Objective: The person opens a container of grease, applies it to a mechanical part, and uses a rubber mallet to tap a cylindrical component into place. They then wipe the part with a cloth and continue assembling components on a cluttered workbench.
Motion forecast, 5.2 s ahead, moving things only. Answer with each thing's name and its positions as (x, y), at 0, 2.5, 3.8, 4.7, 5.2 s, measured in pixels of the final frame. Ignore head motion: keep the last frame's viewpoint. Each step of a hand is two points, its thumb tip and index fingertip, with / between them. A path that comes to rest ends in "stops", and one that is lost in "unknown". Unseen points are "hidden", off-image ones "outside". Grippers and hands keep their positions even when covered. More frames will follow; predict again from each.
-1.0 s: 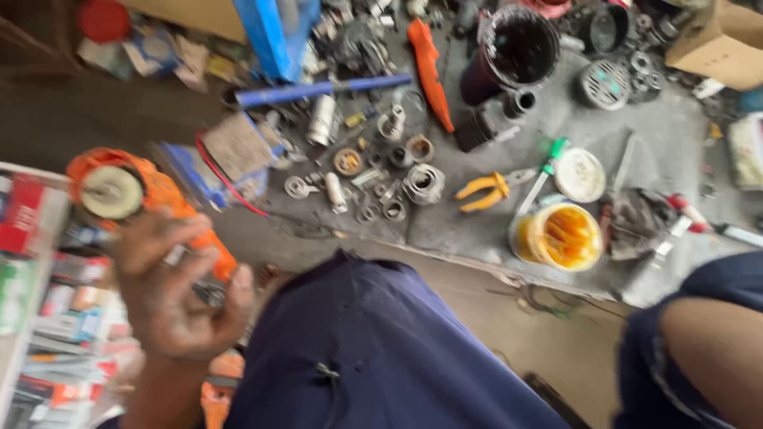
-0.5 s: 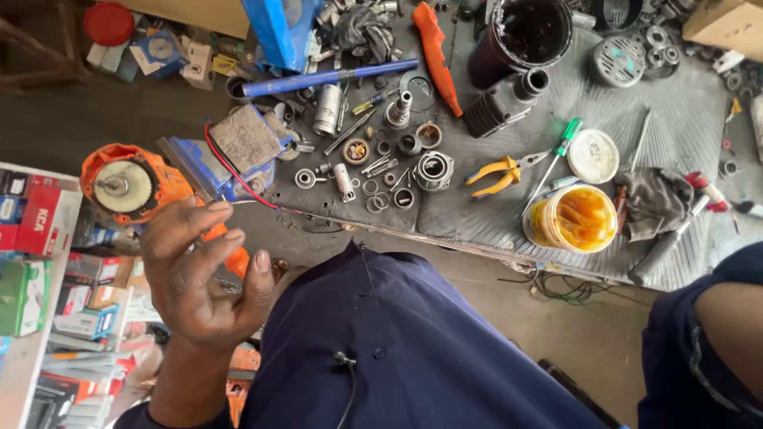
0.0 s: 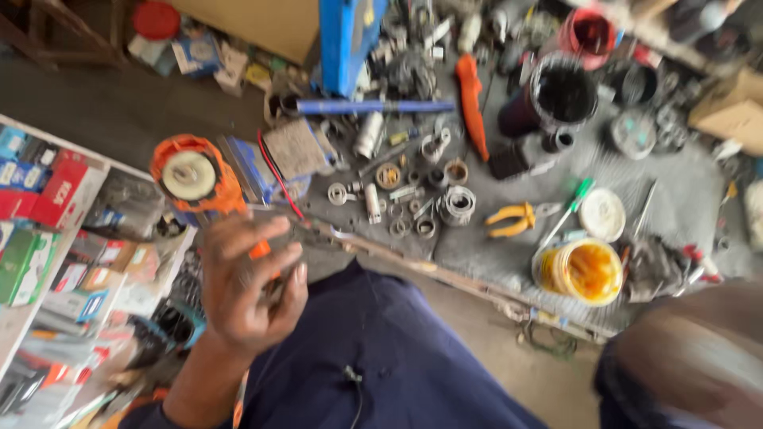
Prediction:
silver metal gear housing: (455, 205) (352, 229) (234, 171) (219, 181) (189, 184)

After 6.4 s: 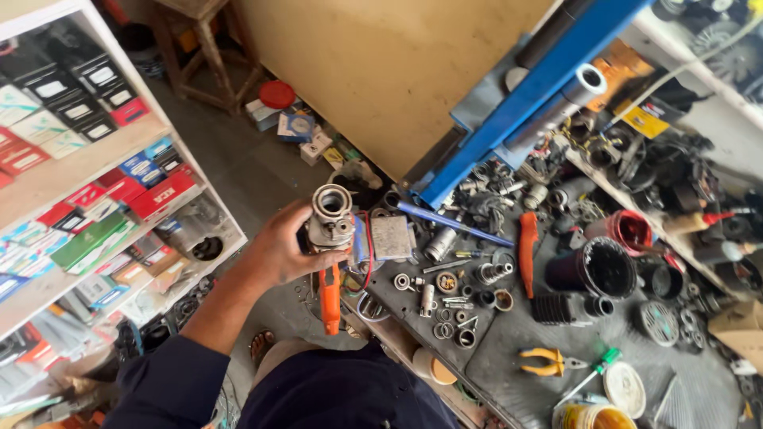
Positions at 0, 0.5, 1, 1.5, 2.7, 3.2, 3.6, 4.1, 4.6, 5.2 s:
silver metal gear housing: (330, 217) (336, 224) (339, 228) (337, 232) (339, 231) (343, 233) (343, 233) (342, 233) (333, 226) (331, 225)
red-headed mallet: hidden (643, 409) (431, 237) (410, 243) (425, 251) (407, 252) (472, 256) (413, 284) (434, 321) (431, 320)
left hand: (342, 257)/(335, 206) (350, 259)/(341, 211) (352, 260)/(344, 204) (348, 262)/(346, 206) (349, 260)/(344, 210) (352, 265)/(344, 214) (352, 262)/(341, 212) (352, 262)/(345, 215) (339, 253)/(333, 193) (329, 237)/(325, 215)

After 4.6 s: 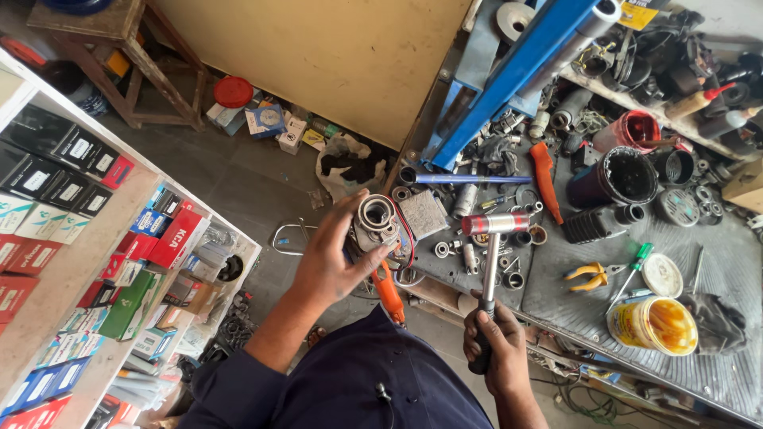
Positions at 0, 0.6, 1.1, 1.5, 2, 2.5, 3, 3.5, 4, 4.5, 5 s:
silver metal gear housing: (374, 224) (370, 222) (377, 222) (381, 222) (379, 224) (374, 229) (370, 237) (374, 248) (374, 246) (371, 232) (370, 230)
red-headed mallet: (490, 278) (484, 276) (523, 253) (496, 258) (468, 269) (449, 284) (452, 288) (459, 279) (447, 275) (483, 265) (476, 278)
left hand: (389, 247)/(363, 192) (372, 234)/(361, 215) (400, 253)/(362, 203) (395, 250)/(369, 199) (382, 277)/(352, 200) (385, 261)/(363, 209) (377, 267)/(365, 217) (379, 277)/(362, 222) (382, 275)/(360, 218) (368, 245)/(369, 199) (387, 262)/(348, 190)
right hand: (482, 314)/(474, 293) (477, 312)/(472, 289) (502, 289)/(504, 280) (486, 296)/(485, 291) (472, 308)/(461, 288) (462, 325)/(450, 308) (461, 325)/(449, 308) (471, 314)/(457, 299) (463, 306)/(449, 289) (488, 304)/(478, 283) (482, 315)/(471, 294)

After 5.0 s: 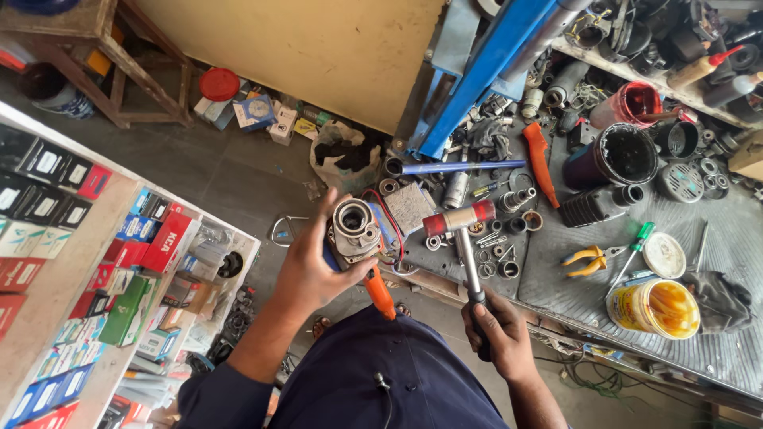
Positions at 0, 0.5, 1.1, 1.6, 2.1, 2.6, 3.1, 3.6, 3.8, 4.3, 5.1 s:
silver metal gear housing: (354, 229) (356, 229) (357, 227) (357, 228) (352, 227) (353, 228) (350, 233) (335, 231) (329, 229) (311, 231) (360, 230)
red-headed mallet: (470, 269) (466, 268) (457, 267) (467, 268) (464, 281) (467, 278) (454, 284) (760, 335) outside outside outside
dirty grey rag: (722, 303) (722, 303) (722, 303) (722, 303) (722, 303) (722, 303) (722, 303) (722, 303) (722, 303) (712, 301) (705, 285)
left hand: (374, 261)/(329, 189) (382, 246)/(345, 200) (386, 253)/(347, 199) (377, 267)/(344, 206) (371, 273)/(343, 219) (370, 266)/(337, 209) (353, 272)/(331, 212) (337, 268)/(319, 220) (333, 261)/(321, 211) (300, 268)/(269, 231) (482, 262)/(485, 251)
right hand: (477, 307)/(466, 285) (475, 309)/(463, 284) (466, 307)/(453, 293) (468, 308)/(458, 283) (461, 322)/(456, 300) (461, 319)/(460, 292) (445, 324)/(447, 301) (693, 352)/(716, 351) (760, 349)/outside (741, 299)/(742, 290) (715, 276)/(717, 269)

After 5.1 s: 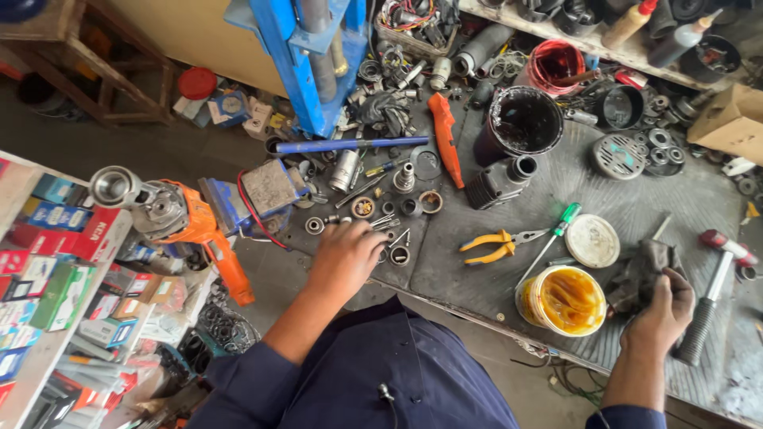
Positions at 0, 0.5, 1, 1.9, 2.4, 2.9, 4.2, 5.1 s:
dirty grey rag: (641, 276) (624, 264) stops
tub of yellow grease: (563, 300) (563, 300) (543, 295) (519, 289) stops
black ribbed barrel housing: (500, 182) (500, 182) (500, 182) (501, 183) (557, 195) (530, 396) (614, 414) outside
small steel bearing sleeve: (399, 255) (399, 255) (399, 255) (397, 260) (405, 239) (405, 294) hidden (584, 334)
left hand: (383, 249)/(385, 237) (384, 234)/(389, 233) (382, 229)/(387, 229) (396, 273)/(394, 251) (402, 255)/(404, 228) (398, 312)/(414, 271) outside (550, 347)/(556, 340)
right hand: (660, 267)/(664, 259) (669, 315)/(684, 285) (508, 310)/(614, 306) (502, 185)/(536, 155) (595, 218)/(621, 203) (457, 389)/(485, 363) (582, 395)/(573, 351) outside/(614, 411)

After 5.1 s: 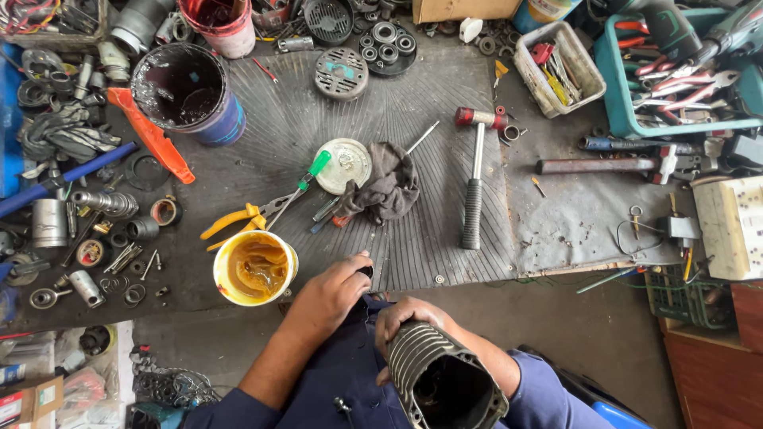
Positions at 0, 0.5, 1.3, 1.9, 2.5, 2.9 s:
black ribbed barrel housing: (444, 375) (427, 358) (454, 343) (435, 323) (436, 350) (422, 343)
small steel bearing sleeve: (364, 271) (362, 266) (367, 283) (331, 277) (340, 288) (344, 290)
left hand: (363, 290)/(363, 281) (368, 287)/(361, 281) (362, 303)/(354, 292) (320, 294)/(326, 284) (328, 300)/(330, 287) (327, 303)/(331, 291)
right hand: (397, 378)/(390, 337) (387, 350)/(391, 311) (398, 340)/(411, 300) (398, 324)/(403, 286) (389, 341)/(395, 303) (388, 334)/(390, 297)

